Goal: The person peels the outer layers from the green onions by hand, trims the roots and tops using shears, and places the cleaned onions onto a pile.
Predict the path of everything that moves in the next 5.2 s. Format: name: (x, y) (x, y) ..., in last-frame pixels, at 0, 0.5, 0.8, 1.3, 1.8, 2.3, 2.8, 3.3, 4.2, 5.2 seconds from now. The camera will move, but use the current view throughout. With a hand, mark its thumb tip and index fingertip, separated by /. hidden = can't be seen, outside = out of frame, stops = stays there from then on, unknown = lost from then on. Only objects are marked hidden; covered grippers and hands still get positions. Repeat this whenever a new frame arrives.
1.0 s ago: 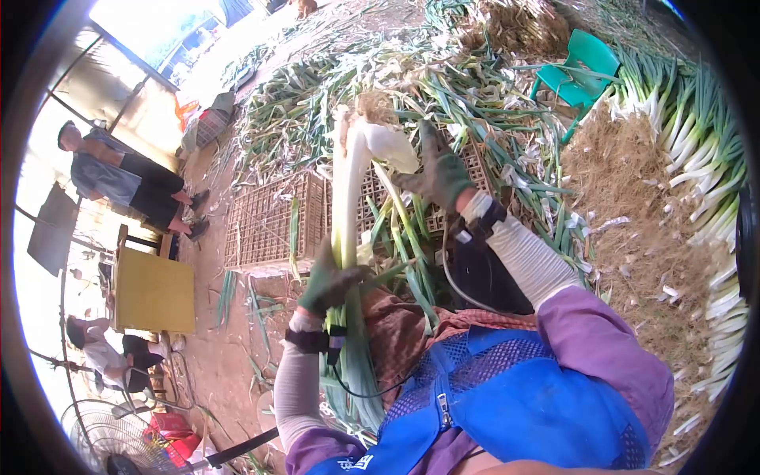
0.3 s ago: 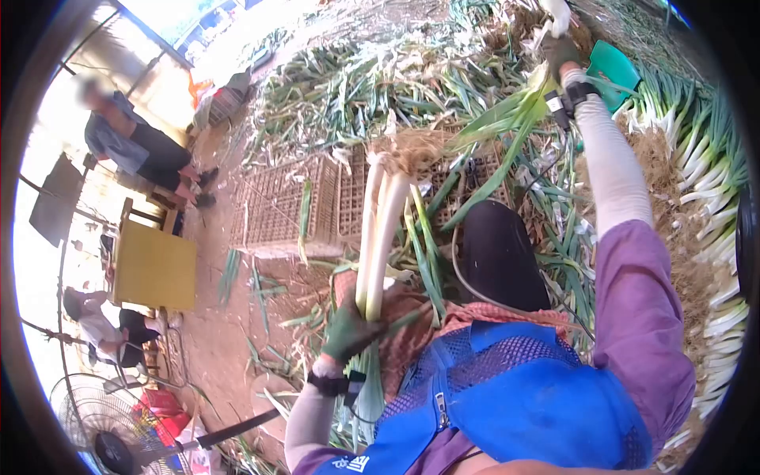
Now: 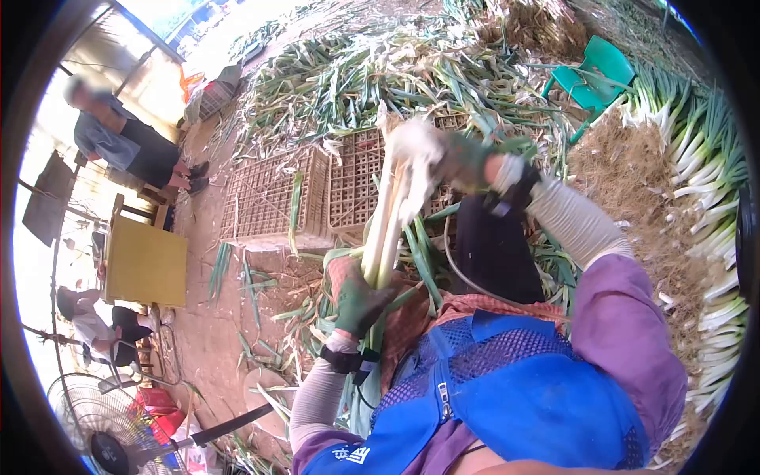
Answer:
bunch of green onions: (379, 261) (381, 267) (374, 270) (378, 271) (246, 304) (268, 258) (257, 289) (156, 333) (184, 286) (468, 123)
peeled onion skin with leaves: (416, 152) (400, 144) (448, 86) hidden hidden hidden hidden hidden hidden hidden
peeled onion skin with leaves: hidden hidden hidden (395, 152) (566, 207) hidden hidden hidden hidden hidden
left hand: (398, 285)/(373, 263) (397, 285)/(374, 271) (394, 287)/(371, 269) (396, 288)/(379, 269) (271, 306)/(256, 291) (285, 257)/(271, 236) (269, 282)/(250, 250) (138, 334)/(125, 299) (195, 267)/(186, 260) (304, 229)/(288, 196)
right hand: (421, 154)/(419, 143) (399, 180)/(398, 175) (438, 103)/(436, 100) (423, 135)/(428, 129) (584, 202)/(589, 201) (383, 124)/(377, 105) (266, 279)/(239, 257) (284, 186)/(288, 177) (471, 139)/(451, 117) (503, 98)/(500, 86)

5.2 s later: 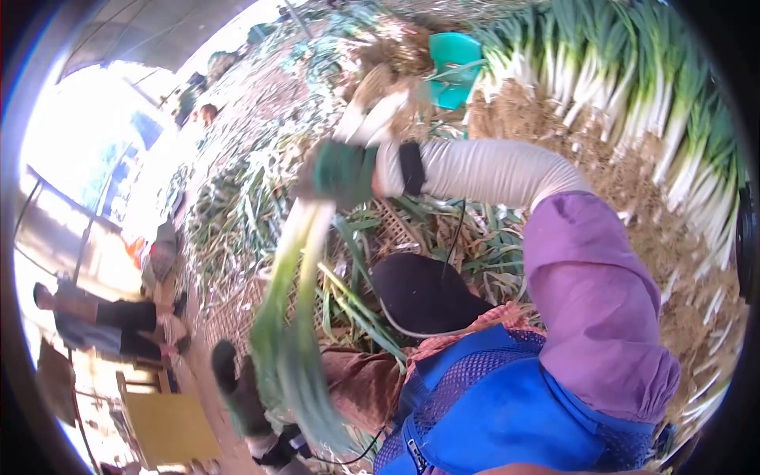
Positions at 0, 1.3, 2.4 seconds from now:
single unpeeled green onion: (341, 287) (341, 287) (317, 281)
thin green onion stalk: (344, 303) (344, 303) (304, 316)
left hand: (247, 362)/(227, 345) (359, 317)/(358, 322) (349, 315)/(333, 312)
right hand: (318, 200)/(311, 192) (487, 140)/(493, 124) (332, 308)/(337, 294)

